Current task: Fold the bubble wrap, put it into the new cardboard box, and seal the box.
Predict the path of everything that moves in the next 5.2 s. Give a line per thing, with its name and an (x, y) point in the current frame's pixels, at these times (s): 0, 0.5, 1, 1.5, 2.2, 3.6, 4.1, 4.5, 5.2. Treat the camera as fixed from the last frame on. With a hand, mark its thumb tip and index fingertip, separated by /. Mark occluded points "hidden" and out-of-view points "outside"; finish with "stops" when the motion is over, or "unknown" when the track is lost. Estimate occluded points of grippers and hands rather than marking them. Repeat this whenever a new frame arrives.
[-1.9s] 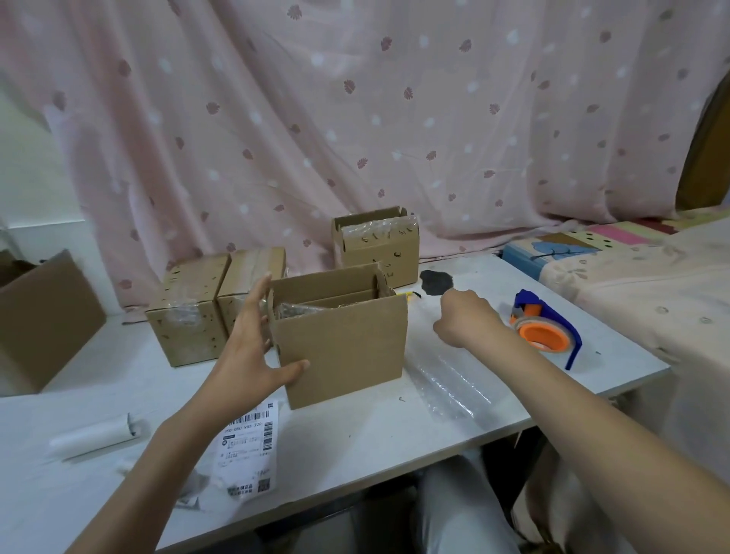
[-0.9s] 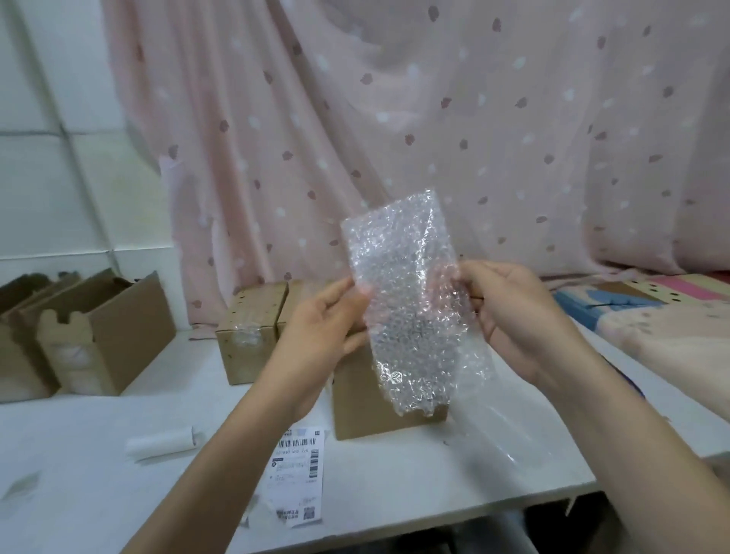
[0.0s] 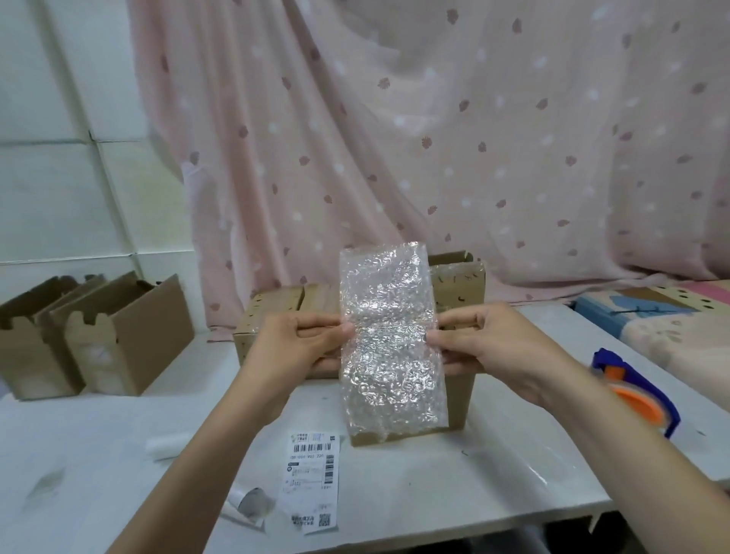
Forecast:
bubble wrap sheet: (391, 338) (385, 329) (389, 353) (387, 358) (385, 314) (429, 353) (424, 366) (426, 358) (414, 347)
plain cardboard box: (413, 394) (413, 394) (413, 394) (413, 394) (413, 394) (408, 387) (402, 386) stops
left hand: (354, 329)/(350, 330) (344, 334)/(343, 316) (332, 327)/(350, 324) (326, 317)/(348, 323) (366, 307)/(348, 279) (385, 433)/(376, 329) (383, 430)/(374, 329) (377, 419)/(354, 330) (367, 398)/(364, 341)
right hand: (424, 338)/(420, 335) (429, 327)/(418, 296) (433, 322)/(424, 319) (419, 335)/(417, 311) (420, 287)/(421, 273) (454, 343)/(449, 342) (443, 360)/(433, 355) (420, 327)/(440, 338) (433, 346)/(432, 325)

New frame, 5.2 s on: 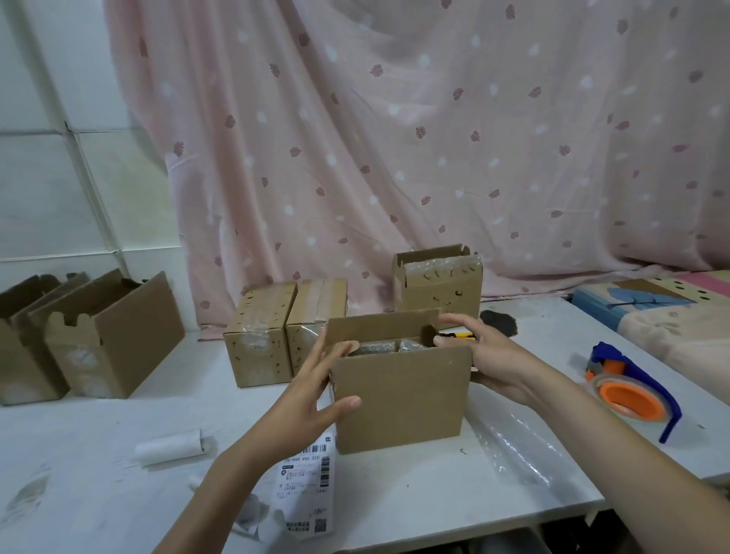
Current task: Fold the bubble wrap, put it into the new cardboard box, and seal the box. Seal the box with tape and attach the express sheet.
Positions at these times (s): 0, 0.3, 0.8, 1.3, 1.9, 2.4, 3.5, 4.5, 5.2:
plain cardboard box: (399, 386) (402, 386) (402, 393) (402, 397) (399, 398) (407, 401) (407, 396) (401, 391) (401, 391)
orange and blue tape dispenser: (632, 391) (632, 391) (632, 391) (632, 391) (632, 391) (632, 391) (607, 368) (393, 311) (342, 297)
left hand: (363, 398)/(359, 339) (366, 397)/(362, 349) (362, 397)/(358, 351) (353, 355)/(360, 348) (357, 369)/(372, 350) (400, 384)/(386, 343) (399, 384)/(375, 363) (375, 318)/(384, 285) (329, 296)/(335, 263)
right hand: (431, 343)/(430, 321) (435, 325)/(430, 314) (433, 351)/(431, 347) (435, 321)/(423, 348) (421, 355)/(423, 351) (416, 356)/(408, 336) (616, 361)/(622, 359) (379, 301)/(373, 278) (425, 266)/(406, 284)

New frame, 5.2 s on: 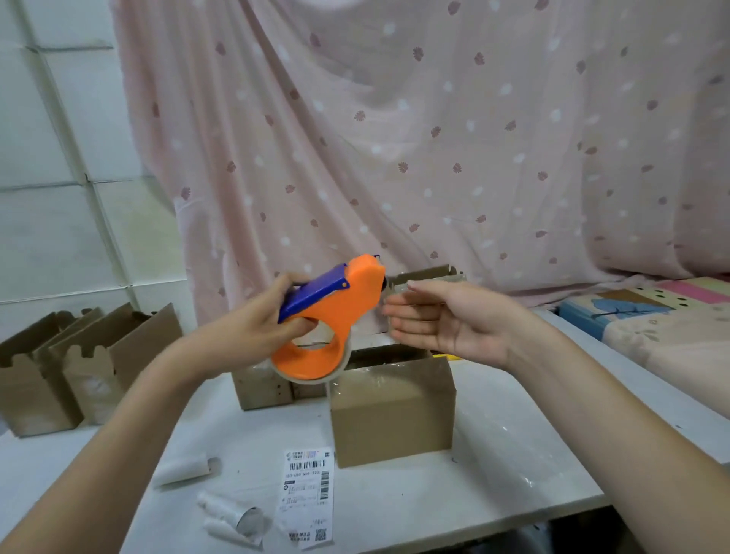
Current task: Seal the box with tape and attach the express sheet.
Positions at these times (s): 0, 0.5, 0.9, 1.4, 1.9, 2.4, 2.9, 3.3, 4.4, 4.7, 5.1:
plain cardboard box: (391, 406) (391, 406) (391, 406) (391, 406) (391, 406) (391, 406) (391, 406) (391, 406) (377, 407) (375, 411) (381, 407)
orange and blue tape dispenser: (327, 319) (340, 316) (364, 309) (372, 309) (409, 285) (423, 281) (420, 283) (426, 279) (455, 291) (443, 291) (400, 294)
left hand: (320, 319)/(324, 289) (331, 325)/(355, 261) (347, 316)/(379, 269) (342, 305)/(385, 279) (375, 273)/(421, 259) (397, 266)/(428, 258) (395, 268)/(428, 259) (405, 266)/(435, 256) (445, 271)/(475, 262) (432, 270)/(463, 261) (386, 279)/(422, 262)
right hand: (402, 288)/(387, 305) (396, 309)/(389, 313) (415, 313)/(410, 317) (463, 340)/(464, 342) (460, 368)/(462, 377) (450, 373)/(450, 384) (444, 378)/(449, 392) (448, 387)/(455, 400) (381, 358)/(366, 343) (396, 376)/(383, 370) (365, 399)/(382, 368)

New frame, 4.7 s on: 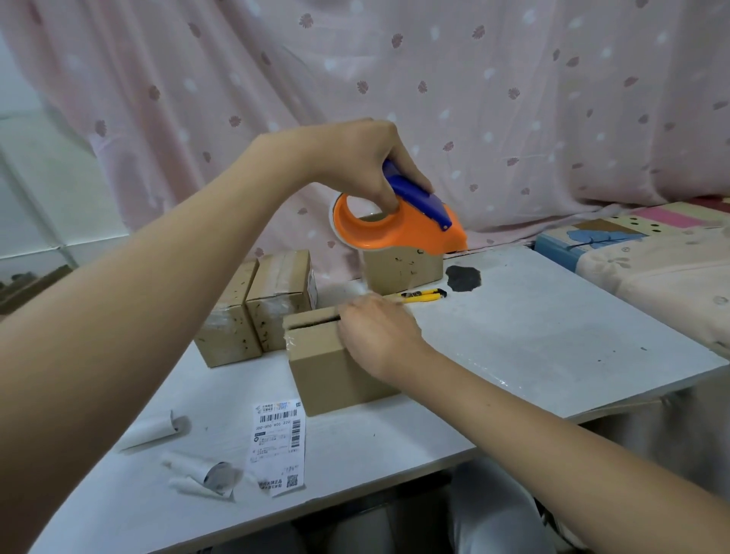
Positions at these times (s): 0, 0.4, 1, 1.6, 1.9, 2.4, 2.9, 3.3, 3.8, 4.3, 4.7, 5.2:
plain cardboard box: (344, 358) (350, 354) (352, 355) (354, 351) (353, 351) (349, 351) (352, 350) (353, 351) (350, 351) (353, 349) (357, 349) (359, 348)
orange and blue tape dispenser: (399, 219) (349, 226) (282, 301) (279, 311) (281, 313) (283, 314) (283, 315) (281, 315) (269, 317) (227, 332) stops
left hand: (393, 201)/(429, 189) (342, 214)/(381, 192) (280, 301)/(314, 271) (279, 310)/(313, 279) (278, 314)/(311, 284) (280, 308)/(318, 286) (278, 310)/(316, 288) (277, 310)/(316, 289) (267, 315)/(302, 287) (220, 331)/(259, 301) (224, 329)/(262, 300) (227, 332)/(263, 302)
right hand: (363, 322)/(350, 316) (331, 347)/(349, 314) (351, 351)/(342, 313) (374, 369)/(362, 347) (367, 354)/(367, 349) (358, 340)/(381, 345) (361, 333)/(377, 306) (345, 343)/(359, 308) (347, 341)/(351, 304) (344, 338)/(353, 303) (318, 348)/(312, 317) (322, 348)/(321, 319)

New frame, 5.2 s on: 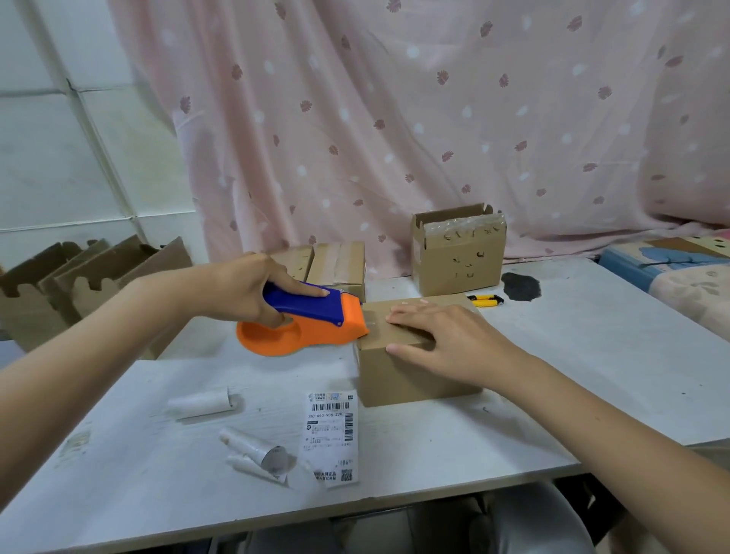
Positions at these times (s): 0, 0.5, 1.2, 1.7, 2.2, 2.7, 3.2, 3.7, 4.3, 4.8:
orange and blue tape dispenser: (302, 320) (297, 326) (234, 343) (273, 331) (240, 316) (272, 357) (290, 362) (262, 362) stops
left hand: (293, 317)/(331, 290) (288, 327)/(318, 293) (223, 344)/(266, 312) (276, 309)/(312, 318) (253, 308)/(283, 300) (258, 354)/(297, 334) (277, 356)/(285, 351) (352, 317)/(353, 340) (357, 304)/(348, 328) (400, 307)/(359, 318)
right hand: (388, 345)/(384, 315) (364, 351)/(358, 307) (362, 351)/(348, 317) (361, 347)/(349, 318) (362, 348)/(351, 317) (361, 348)/(349, 314) (359, 348)/(365, 304) (359, 349)/(364, 304) (445, 300)/(470, 317) (438, 314)/(468, 322)

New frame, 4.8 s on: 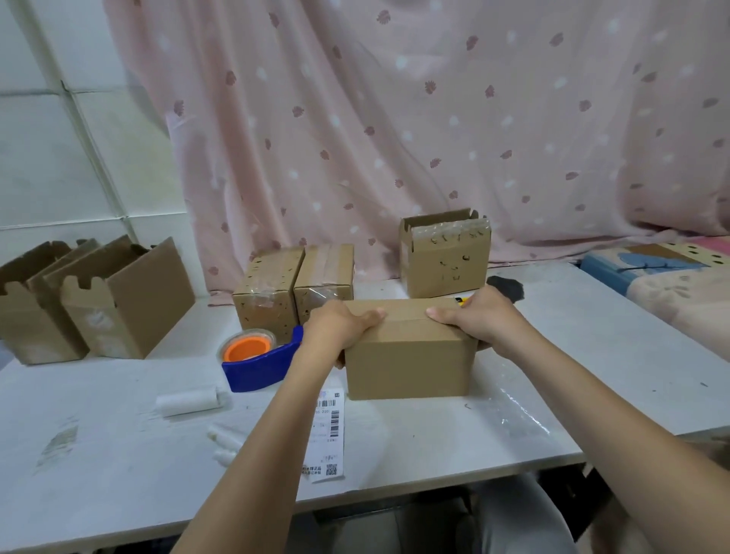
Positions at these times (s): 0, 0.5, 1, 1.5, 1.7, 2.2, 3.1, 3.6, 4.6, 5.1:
plain cardboard box: (408, 347) (410, 349) (409, 349) (408, 350) (407, 333) (410, 353) (410, 369) (410, 370) (415, 379) (415, 379)
white express shipping label: (325, 433) (325, 433) (325, 433) (325, 433) (325, 433) (325, 433) (325, 433) (317, 429) (402, 314) (400, 322)
left hand: (387, 308)/(348, 318) (389, 308)/(353, 325) (362, 319)/(356, 329) (364, 330)/(357, 342) (364, 320)/(343, 336) (388, 319)/(373, 346) (327, 376)/(339, 366) (330, 394)/(328, 382) (404, 298)/(402, 268) (391, 316)/(366, 314)
right hand: (423, 314)/(452, 323) (421, 301)/(453, 317) (441, 308)/(456, 323) (386, 347)/(386, 290) (387, 307)/(403, 277) (415, 310)/(421, 341) (382, 334)/(387, 335) (382, 333)/(382, 318) (415, 346)/(413, 325) (411, 343)/(416, 319)

